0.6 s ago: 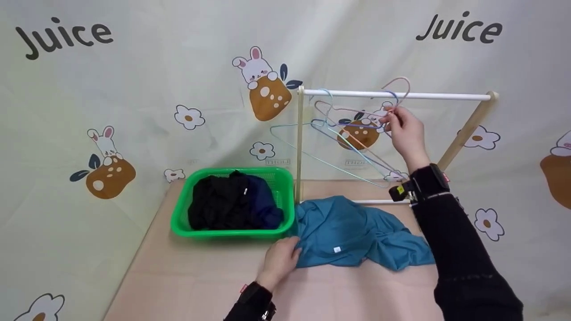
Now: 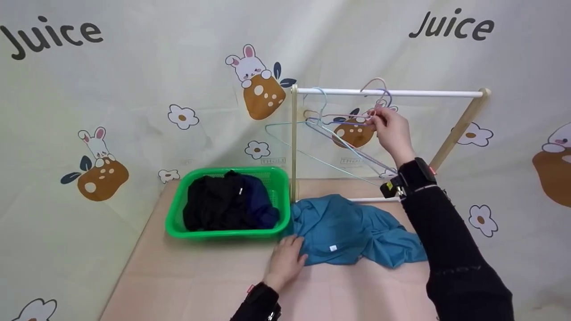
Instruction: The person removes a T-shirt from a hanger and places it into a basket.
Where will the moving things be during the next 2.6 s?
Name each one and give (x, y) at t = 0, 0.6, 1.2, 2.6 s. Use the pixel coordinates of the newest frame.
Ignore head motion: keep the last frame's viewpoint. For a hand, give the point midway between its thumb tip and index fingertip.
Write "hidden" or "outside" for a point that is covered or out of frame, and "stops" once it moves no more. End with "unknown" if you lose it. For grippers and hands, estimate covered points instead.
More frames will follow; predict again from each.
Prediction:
teal T-shirt: (352, 232) (352, 232) (349, 232) (270, 173)
left hand: (301, 249) (306, 243) (303, 255) (234, 143)
right hand: (368, 118) (365, 129) (377, 164) (396, 211)

